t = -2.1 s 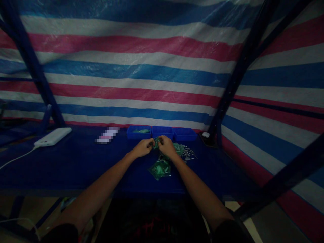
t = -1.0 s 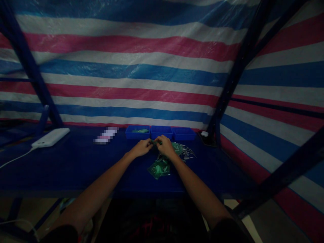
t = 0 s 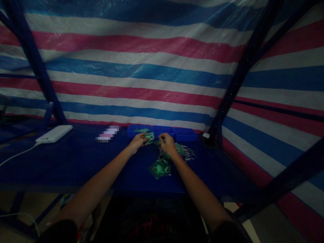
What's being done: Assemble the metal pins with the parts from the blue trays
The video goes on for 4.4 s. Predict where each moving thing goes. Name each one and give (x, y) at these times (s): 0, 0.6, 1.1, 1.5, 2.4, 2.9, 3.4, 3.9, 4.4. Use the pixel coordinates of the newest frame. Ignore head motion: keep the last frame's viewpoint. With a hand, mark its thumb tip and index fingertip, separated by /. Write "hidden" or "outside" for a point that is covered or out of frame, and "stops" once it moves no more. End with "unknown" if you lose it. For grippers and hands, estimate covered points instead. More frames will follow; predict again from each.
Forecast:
small green plastic bag of parts: (150, 138) (154, 139) (156, 138) (154, 140) (157, 138) (153, 137) (155, 138) (158, 137) (154, 135)
left hand: (149, 139)/(149, 134) (149, 141)/(153, 138) (151, 143)/(156, 141) (150, 135)/(151, 143) (150, 140)/(156, 140) (149, 132)/(151, 137) (152, 137)/(151, 136) (152, 141)/(155, 140) (152, 136)/(151, 138)

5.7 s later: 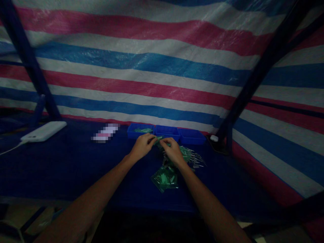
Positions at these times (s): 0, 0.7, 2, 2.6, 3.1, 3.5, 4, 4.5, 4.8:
small green plastic bag of parts: (158, 140) (163, 138) (165, 140) (158, 141) (143, 126) (147, 132) stops
left hand: (156, 140)/(157, 142) (162, 144)/(163, 141) (158, 142)/(161, 142) (155, 139)/(154, 141) (140, 125)/(139, 128) (141, 128)/(141, 128) (161, 151)/(161, 148) (159, 149)/(158, 147) (162, 147)/(161, 148)
right hand: (161, 141)/(160, 143) (167, 138)/(166, 144) (167, 133)/(165, 139) (164, 143)/(161, 135) (166, 139)/(165, 137) (176, 135)/(176, 136) (167, 146)/(167, 142) (170, 144)/(164, 141) (173, 139)/(171, 131)

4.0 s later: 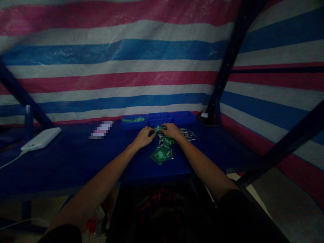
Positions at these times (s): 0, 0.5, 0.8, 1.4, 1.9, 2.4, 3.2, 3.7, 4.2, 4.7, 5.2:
small green plastic bag of parts: (157, 129) (156, 130) (160, 125) (150, 123) (154, 123) (151, 124) (152, 123) (150, 120) (156, 118) (139, 113) (138, 118)
small green plastic bag of parts: hidden hidden hidden hidden (153, 134) (153, 134) (153, 134) (153, 134) (153, 134) (152, 135) (152, 126)
left hand: (156, 134)/(156, 132) (153, 133)/(153, 132) (156, 130)/(155, 132) (148, 123)/(148, 126) (149, 126)/(152, 127) (148, 124)/(150, 127) (145, 120)/(150, 125) (149, 123)/(149, 124) (153, 127)/(153, 127) (154, 137)/(153, 132) (150, 126)/(150, 126)
right hand: (161, 130)/(161, 127) (163, 127)/(157, 126) (165, 122)/(162, 115) (151, 130)/(148, 128) (155, 122)/(156, 124) (157, 126)/(152, 125) (157, 122)/(153, 121) (157, 125)/(154, 125) (158, 118)/(159, 125) (144, 112)/(144, 108) (153, 119)/(153, 131)

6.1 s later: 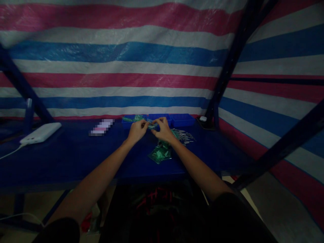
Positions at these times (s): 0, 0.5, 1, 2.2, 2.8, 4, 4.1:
right hand: (152, 130)/(151, 124) (156, 121)/(153, 127) (157, 126)/(150, 121) (157, 126)/(149, 124) (155, 121)/(154, 126) stops

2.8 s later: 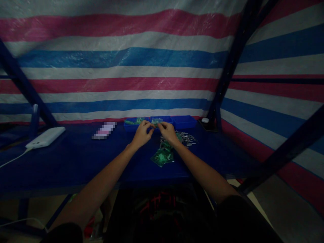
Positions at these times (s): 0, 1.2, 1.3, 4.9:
small green plastic bag of parts: (156, 123) (154, 124) (154, 124) (152, 131)
left hand: (154, 129)/(155, 128) (147, 126)/(151, 125) (147, 126)/(151, 126) (150, 127)/(150, 130)

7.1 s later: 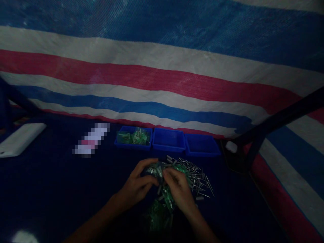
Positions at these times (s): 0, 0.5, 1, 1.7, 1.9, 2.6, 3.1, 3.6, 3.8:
small green plastic bag of parts: (156, 171) (157, 168) (159, 168) (151, 178) (150, 173) (154, 171) (155, 167) (150, 176) (153, 167)
left hand: (150, 179)/(157, 185) (148, 166)/(153, 173) (148, 169)/(151, 169) (148, 161)/(150, 174) (150, 167)/(151, 170) (145, 163)/(150, 174) (147, 172)/(151, 173) (146, 163)/(149, 173) (148, 167)/(152, 167)
right hand: (163, 172)/(161, 180) (167, 176)/(162, 172) (159, 174)/(157, 176) (163, 177)/(153, 170) (159, 179)/(150, 171) (161, 177)/(154, 167) (162, 173)/(158, 173) (160, 181)/(150, 171) (158, 180)/(152, 172)

